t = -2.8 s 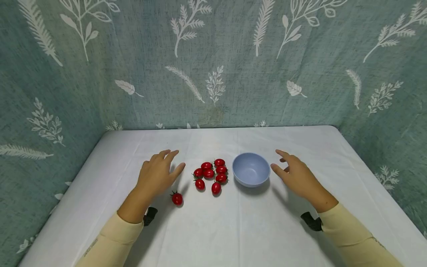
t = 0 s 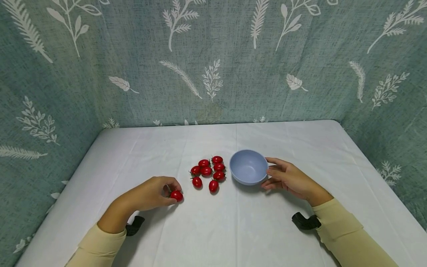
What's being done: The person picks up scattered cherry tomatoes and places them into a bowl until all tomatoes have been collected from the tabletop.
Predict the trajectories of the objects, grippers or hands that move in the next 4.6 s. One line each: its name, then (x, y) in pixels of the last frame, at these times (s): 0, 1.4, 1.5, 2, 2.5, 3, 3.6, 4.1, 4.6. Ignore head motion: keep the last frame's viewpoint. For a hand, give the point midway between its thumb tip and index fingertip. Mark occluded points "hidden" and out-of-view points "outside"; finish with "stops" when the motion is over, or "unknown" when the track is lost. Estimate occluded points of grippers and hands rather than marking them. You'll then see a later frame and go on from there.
red cherry tomato: (177, 196) (197, 180) (199, 179) (209, 175) (225, 169) (234, 166) (245, 167) (248, 170) (250, 173)
left hand: (174, 197) (194, 181) (196, 180) (206, 176) (221, 169) (230, 167) (241, 168) (244, 170) (246, 174)

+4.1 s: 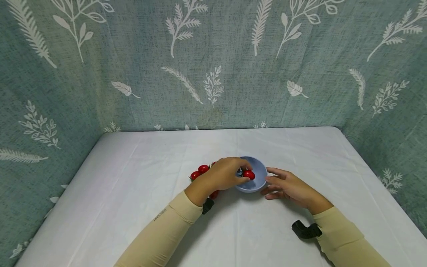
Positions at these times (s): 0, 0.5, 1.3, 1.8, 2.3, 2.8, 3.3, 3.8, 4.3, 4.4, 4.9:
left hand: (245, 176) (247, 179) (248, 181) (244, 176) (229, 172) (203, 169) (193, 170) (191, 173) stops

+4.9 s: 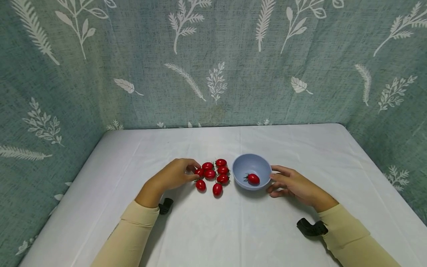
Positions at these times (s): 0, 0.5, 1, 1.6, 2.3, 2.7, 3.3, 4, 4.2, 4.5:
red cherry tomato: (199, 173) (199, 172) (199, 169) (202, 166) (220, 164) (234, 166) (240, 167) (245, 167) stops
left hand: (195, 173) (195, 173) (195, 171) (199, 168) (216, 165) (229, 167) (236, 168) (240, 168) stops

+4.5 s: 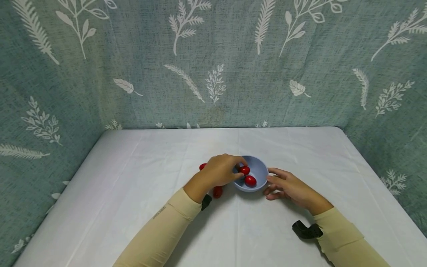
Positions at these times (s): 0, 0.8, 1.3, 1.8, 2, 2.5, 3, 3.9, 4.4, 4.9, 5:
left hand: (240, 171) (240, 172) (238, 169) (233, 167) (227, 167) (205, 168) (194, 177) (193, 188) (194, 188) (195, 185) (195, 185)

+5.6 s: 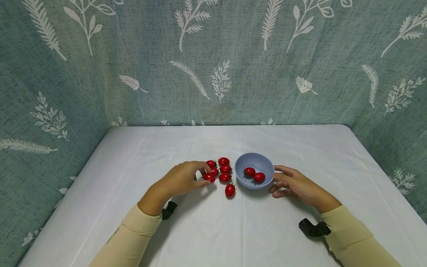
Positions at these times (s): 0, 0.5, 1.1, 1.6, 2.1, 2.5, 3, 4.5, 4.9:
red cherry tomato: (209, 177) (212, 175) (225, 169) (239, 168) (245, 167) (246, 169) (248, 171) (250, 175) (248, 179)
left hand: (205, 180) (209, 178) (221, 170) (234, 169) (240, 168) (242, 170) (244, 173) stops

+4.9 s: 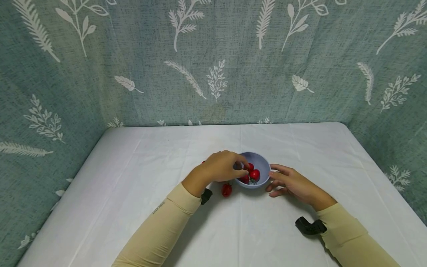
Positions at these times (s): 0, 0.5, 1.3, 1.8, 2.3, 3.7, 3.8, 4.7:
red cherry tomato: (205, 164) (205, 164) (205, 164) (205, 164) (205, 165) (208, 161) (208, 161) (217, 161)
left hand: (242, 171) (231, 160) (207, 161) (202, 164) (201, 166) (204, 162) (205, 162) (213, 162)

